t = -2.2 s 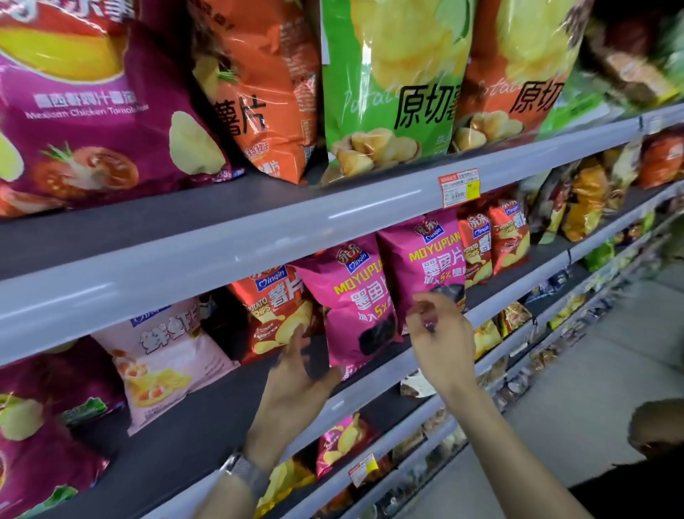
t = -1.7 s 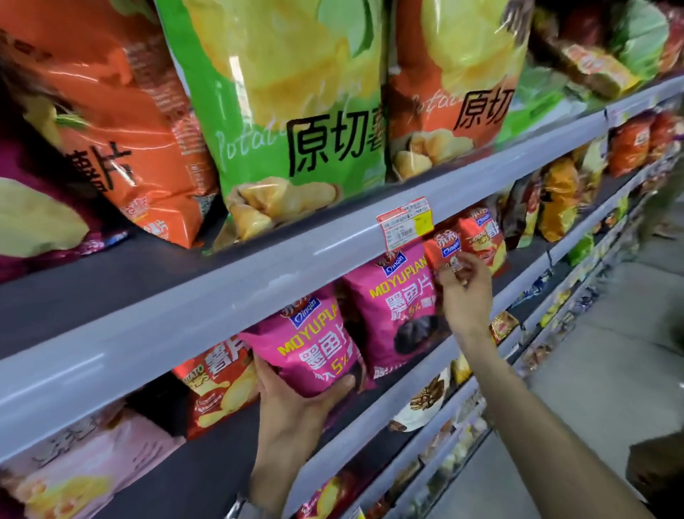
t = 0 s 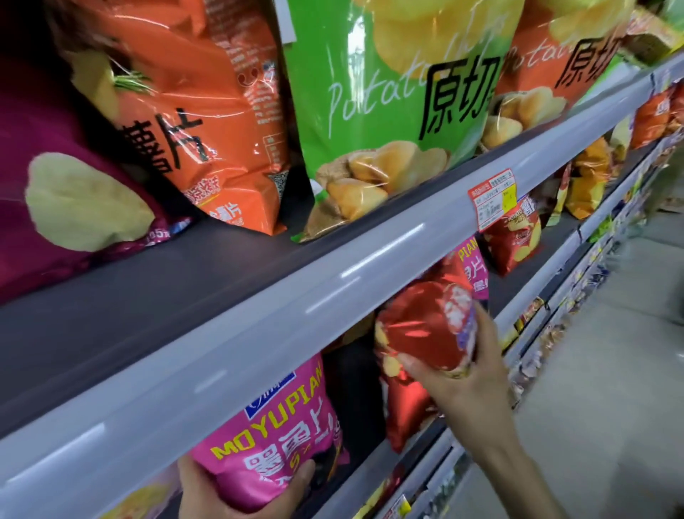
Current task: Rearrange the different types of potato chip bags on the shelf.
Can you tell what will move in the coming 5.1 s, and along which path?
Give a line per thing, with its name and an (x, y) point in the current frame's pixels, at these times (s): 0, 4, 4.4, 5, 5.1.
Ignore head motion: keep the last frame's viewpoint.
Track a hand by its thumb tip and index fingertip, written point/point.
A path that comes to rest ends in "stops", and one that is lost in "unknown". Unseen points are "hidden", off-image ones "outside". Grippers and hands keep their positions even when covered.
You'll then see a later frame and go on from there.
red Qinqin potato chip bag: (425, 337) (392, 325) stops
red Qinqin potato chip bag: (515, 235) (515, 235) (515, 235) (515, 235) (514, 210)

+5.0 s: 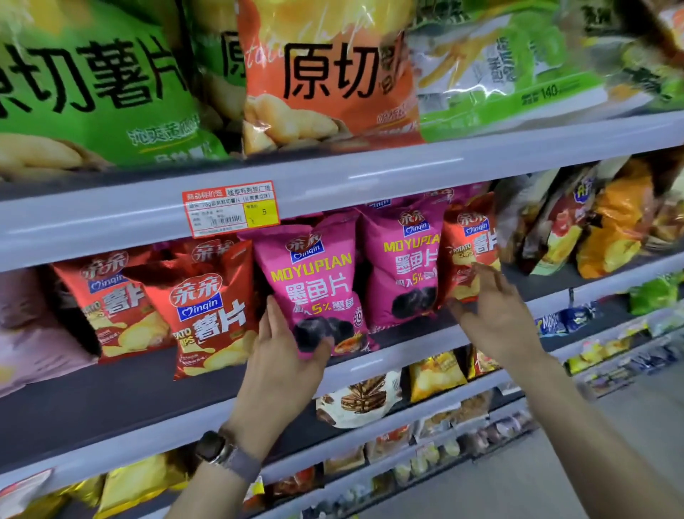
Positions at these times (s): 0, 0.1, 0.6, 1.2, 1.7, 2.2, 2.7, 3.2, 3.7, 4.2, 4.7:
pink Moyupian chip bag: (315, 284) (314, 281) (312, 285) (314, 284) (274, 324) (124, 415) (171, 403) (270, 345) (416, 279) (499, 245) (472, 240)
red Qinqin potato chip bag: (470, 248) (469, 241) (480, 238) (519, 240) (436, 289) (319, 284) (311, 283) (329, 278) stops
left hand: (330, 336)/(269, 290) (343, 318)/(268, 281) (348, 295)/(277, 279) (349, 299)/(281, 275) (315, 349)/(237, 320) (166, 435)/(55, 420) (205, 432)/(109, 406) (298, 375)/(218, 340) (442, 315)/(386, 279) (526, 264)/(482, 231) (497, 270)/(455, 232)
right hand: (451, 305)/(474, 272) (450, 288)/(484, 251) (462, 254)/(494, 227) (492, 262)/(544, 230) (419, 318)/(466, 268) (288, 317)/(353, 271) (279, 317)/(352, 274) (324, 373)/(340, 315) (437, 335)/(446, 283) (521, 277)/(516, 242) (499, 259)/(488, 234)

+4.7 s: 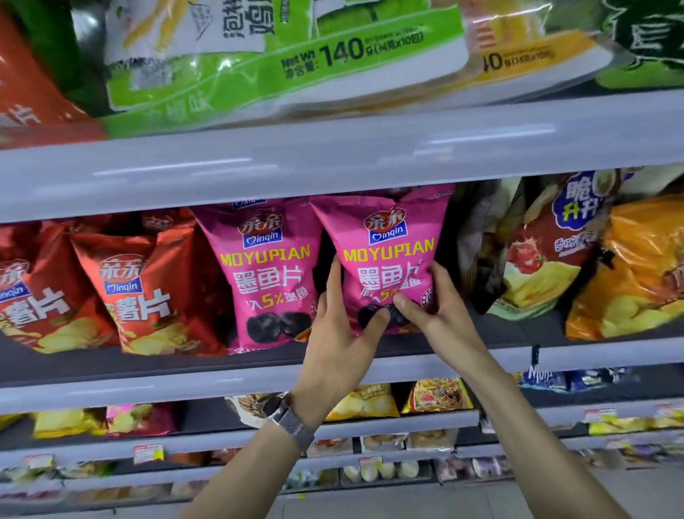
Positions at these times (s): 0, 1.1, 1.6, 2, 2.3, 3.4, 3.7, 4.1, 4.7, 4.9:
yellow-orange Oishi chip bag: (633, 270) (633, 270) (633, 270) (633, 270) (633, 270) (636, 256) (647, 255) (678, 291) (660, 344) (678, 348)
cream potato wedge bag: hidden outside outside outside outside outside outside outside (664, 236) (662, 231)
left hand: (386, 310)/(338, 250) (360, 372)/(336, 305) (381, 383)/(390, 341) (534, 374)/(530, 341) (683, 386)/(655, 360) outside/(620, 279) outside/(647, 277) outside/(666, 322) outside/(641, 373) outside/(654, 374)
right hand: (391, 296)/(414, 256) (398, 310)/(417, 289) (414, 334)/(435, 308) (568, 360)/(579, 342) outside outside outside outside (665, 292)/(672, 273) (663, 289)/(661, 268)

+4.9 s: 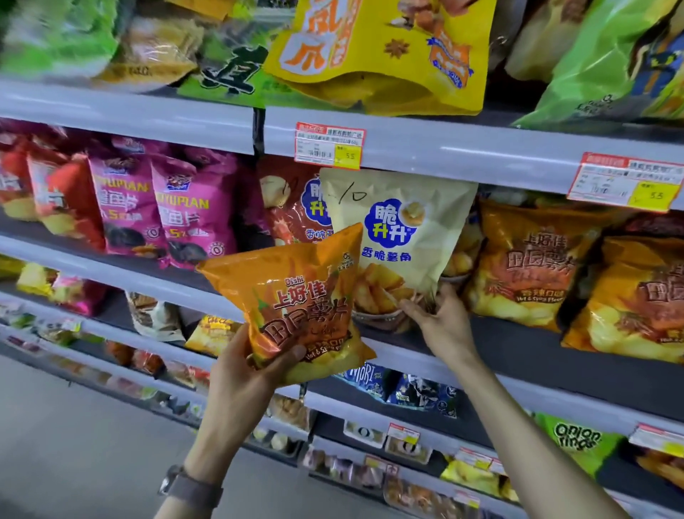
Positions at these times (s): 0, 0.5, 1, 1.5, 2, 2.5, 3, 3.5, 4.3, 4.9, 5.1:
yellow-orange Oishi chip bag: (297, 308) (455, 306) (540, 300) (536, 303) (537, 306) (531, 307) stops
cream potato wedge bag: (393, 246) (367, 254) stops
yellow-orange Oishi chip bag: (636, 300) (636, 300) (636, 300) (636, 300) (636, 300) (636, 300) (636, 300) (658, 295) outside outside outside
left hand: (306, 353)/(285, 326) (442, 346)/(424, 316) (527, 338)/(500, 303) (523, 343)/(488, 325) (512, 351)/(483, 343) (528, 391)/(500, 365) (659, 393)/(624, 365) outside/(609, 281) outside outside/(672, 353) outside
right hand: (399, 301)/(416, 287) (536, 332)/(507, 326) (555, 343)/(562, 314) (557, 360)/(556, 328) (559, 365)/(557, 334) (622, 410)/(615, 374) outside outside outside (671, 312)/outside outside

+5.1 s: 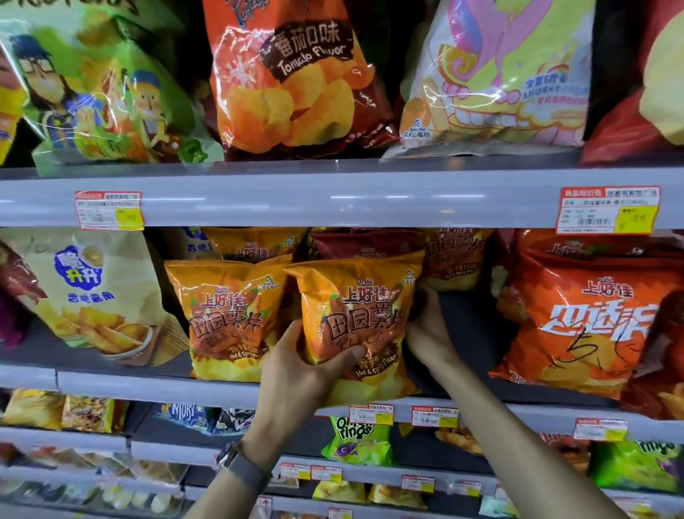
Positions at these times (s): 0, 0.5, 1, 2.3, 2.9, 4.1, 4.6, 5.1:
yellow-orange Oishi chip bag: (358, 324) (446, 286) (465, 279) (468, 273) stops
dark red Oishi chip bag: (369, 245) (355, 284) stops
bright orange Oishi bag with white lettering: (590, 321) (590, 321) (590, 321) (590, 321) (590, 321) (583, 317) (524, 304) (463, 326)
red Oishi tomato chip bag: (663, 369) (663, 369) (663, 369) (663, 369) (663, 369) outside outside (599, 325)
left hand: (362, 355)/(330, 328) (449, 300)/(414, 284) (471, 294)/(440, 283) (423, 379)/(430, 367) (462, 416)/(454, 383) (619, 353)/(551, 311) (546, 342)/(501, 307) (483, 366)/(442, 329)
right hand: (383, 304)/(410, 282) (463, 348)/(477, 316) (441, 352)/(480, 315) (444, 372)/(464, 336) (579, 434)/(579, 409) outside outside (576, 354)/(617, 316)

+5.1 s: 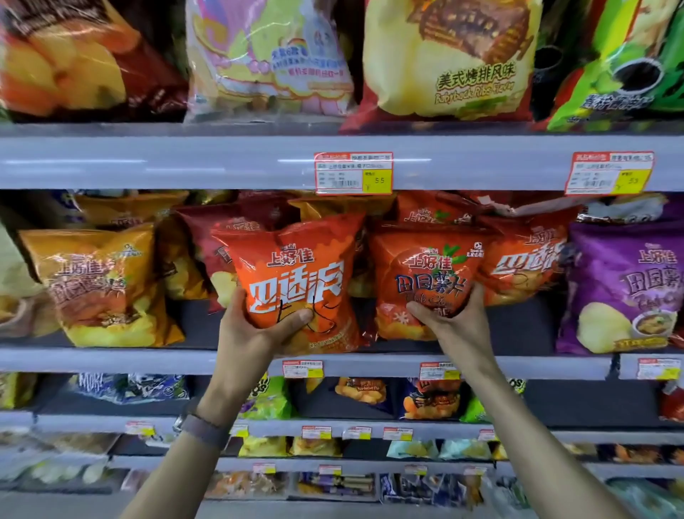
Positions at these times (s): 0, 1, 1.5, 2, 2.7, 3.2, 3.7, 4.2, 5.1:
bright orange Oishi bag with white lettering: (294, 284) (535, 302) (555, 280) (554, 287) (537, 289) stops
red Oishi tomato chip bag: (425, 280) (404, 282) stops
purple Oishi chip bag: (631, 287) (631, 287) (631, 287) (631, 287) (631, 287) (631, 287) (631, 287) (631, 287) (643, 282)
left hand: (309, 317)/(281, 288) (555, 332)/(485, 291) (570, 304)/(499, 269) (553, 326)/(506, 287) (522, 330)/(485, 301) (506, 368)/(473, 321) (578, 386)/(576, 349) (662, 345)/(611, 291) outside/(630, 279)
right hand: (406, 306)/(449, 273) (587, 332)/(572, 313) (555, 338)/(577, 302) (564, 340)/(568, 310) (547, 339)/(556, 310) (559, 349)/(561, 320) (604, 361)/(609, 331) outside outside

